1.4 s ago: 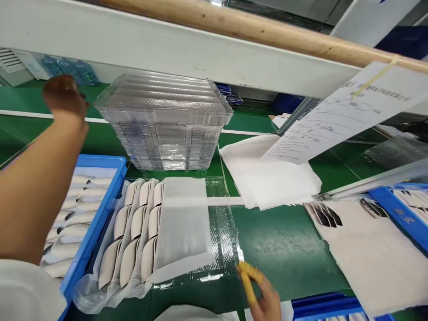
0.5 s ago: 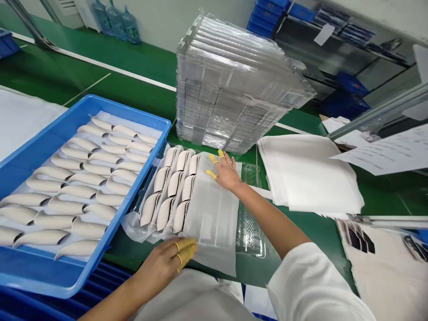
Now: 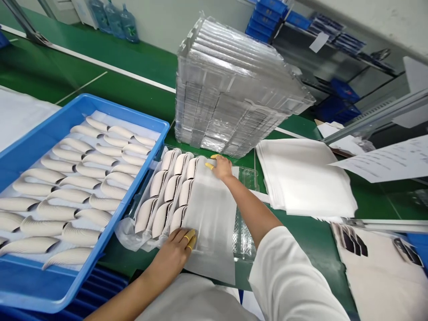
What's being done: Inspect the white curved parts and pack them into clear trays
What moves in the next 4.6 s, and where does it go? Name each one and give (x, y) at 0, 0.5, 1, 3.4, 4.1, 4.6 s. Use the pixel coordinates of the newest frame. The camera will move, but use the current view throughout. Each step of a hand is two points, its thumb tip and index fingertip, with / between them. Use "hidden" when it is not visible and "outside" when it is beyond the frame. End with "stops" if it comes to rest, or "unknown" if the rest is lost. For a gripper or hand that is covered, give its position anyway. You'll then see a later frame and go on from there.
translucent white liner sheet: (206, 214) (204, 225) (204, 223) (205, 200) (211, 209) (211, 209)
pair of white curved shells: hidden hidden hidden hidden (76, 233) (205, 277)
left hand: (190, 244)/(195, 240) (175, 259)/(184, 251) (174, 263)/(180, 257) unknown
right hand: (207, 164)/(211, 158) (208, 166)/(212, 163) (211, 175)/(215, 173) (181, 268)/(184, 239) (183, 287)/(167, 276) (220, 283)/(215, 245)

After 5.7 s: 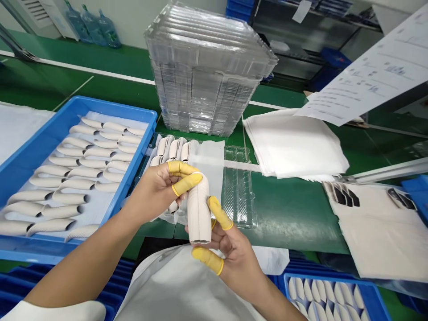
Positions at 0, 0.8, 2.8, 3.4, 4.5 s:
pair of white curved shells: (199, 210) (199, 215) (221, 201) (227, 186) (220, 187)
left hand: (202, 176)/(197, 178) (208, 178)/(196, 186) (194, 140)/(201, 141) (211, 197)/(201, 148) (215, 192)/(203, 167)
right hand: (194, 253)/(207, 193) (192, 257)/(206, 193) (241, 217)/(205, 209) (224, 221)/(227, 179) (206, 221)/(222, 176)

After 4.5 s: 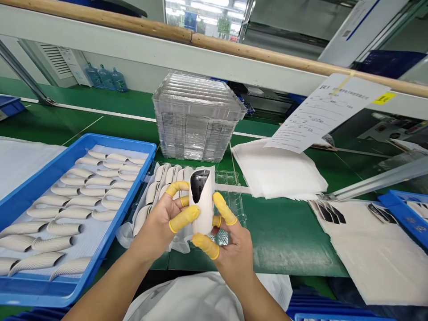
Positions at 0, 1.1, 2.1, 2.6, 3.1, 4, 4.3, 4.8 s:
translucent white liner sheet: (183, 236) (183, 236) (198, 200) (196, 202) (196, 200) stops
pair of white curved shells: (202, 202) (197, 214) (191, 179) (189, 182) (191, 175) stops
pair of white curved shells: hidden hidden hidden hidden hidden (108, 206) (103, 207) (57, 241)
left hand: (198, 206)/(192, 189) (195, 226)/(187, 186) (196, 164)/(194, 165) (195, 174)/(192, 170) (191, 161)/(188, 158) (100, 202)/(98, 204) (101, 199)/(99, 200) (53, 258)/(51, 261)
right hand: (193, 231)/(206, 195) (192, 243)/(203, 206) (189, 229)/(184, 217) (190, 240)/(182, 233) (188, 234)/(183, 233) (191, 231)/(188, 228) (190, 233)/(187, 227) (176, 244)/(168, 239)

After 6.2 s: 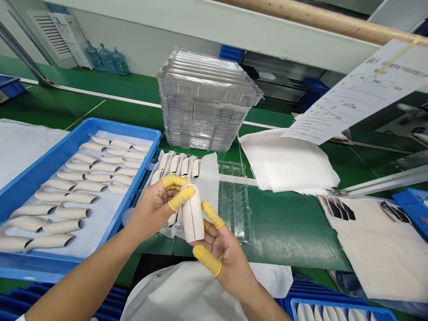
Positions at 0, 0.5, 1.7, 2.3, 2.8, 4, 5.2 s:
pair of white curved shells: (193, 214) (201, 214) (214, 229) (221, 210) (228, 199) (212, 205) (217, 205)
left hand: (194, 190)/(189, 188) (205, 189)/(200, 185) (203, 179)/(198, 184) (199, 168)/(198, 170) (211, 204)/(204, 166) (202, 198)/(217, 194) (214, 199)/(204, 179)
right hand: (194, 245)/(201, 199) (195, 248)/(191, 225) (229, 235)/(192, 250) (245, 223)/(205, 215) (234, 226)/(238, 194) (215, 237)/(225, 214) (210, 237)/(229, 208)

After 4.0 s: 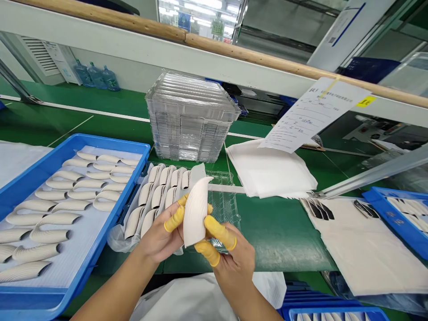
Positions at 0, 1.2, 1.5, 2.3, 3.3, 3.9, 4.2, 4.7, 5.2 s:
translucent white liner sheet: (195, 176) (195, 176) (195, 176) (195, 176) (192, 200) (193, 196) (193, 192) (191, 193) (192, 199)
pair of white curved shells: (195, 211) (202, 212) (203, 214) (177, 224) (182, 195) stops
left hand: (185, 206)/(201, 202) (197, 206)/(190, 188) (205, 221)/(181, 186) unknown
right hand: (198, 242)/(205, 218) (194, 243)/(212, 214) (196, 239)/(209, 218) (194, 231)/(166, 241) (181, 217)/(179, 220) (179, 218)/(179, 220) (184, 214)/(180, 217) (183, 215)/(180, 215) (173, 229)/(170, 208)

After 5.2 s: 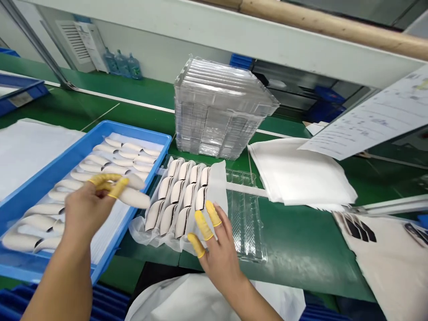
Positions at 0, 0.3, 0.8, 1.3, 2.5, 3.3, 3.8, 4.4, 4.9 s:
pair of white curved shells: (130, 193) (191, 233) (212, 238) (209, 245) (214, 241) (211, 236) (207, 236) (212, 247) (218, 234)
left hand: (128, 183)/(120, 183) (189, 213)/(185, 210) (202, 220)/(199, 209) (205, 223)/(208, 215) (219, 211)/(211, 215) (211, 205)/(204, 209) (199, 202)/(197, 202) (196, 206)/(201, 204) (210, 241)/(204, 199)
right hand: (196, 233)/(195, 212) (205, 241)/(213, 214) (221, 244)/(214, 222) (212, 263)/(199, 244) (208, 275)/(217, 221) (201, 273)/(215, 226) (233, 247)/(199, 255) (232, 262)/(207, 266) (219, 272)/(228, 225)

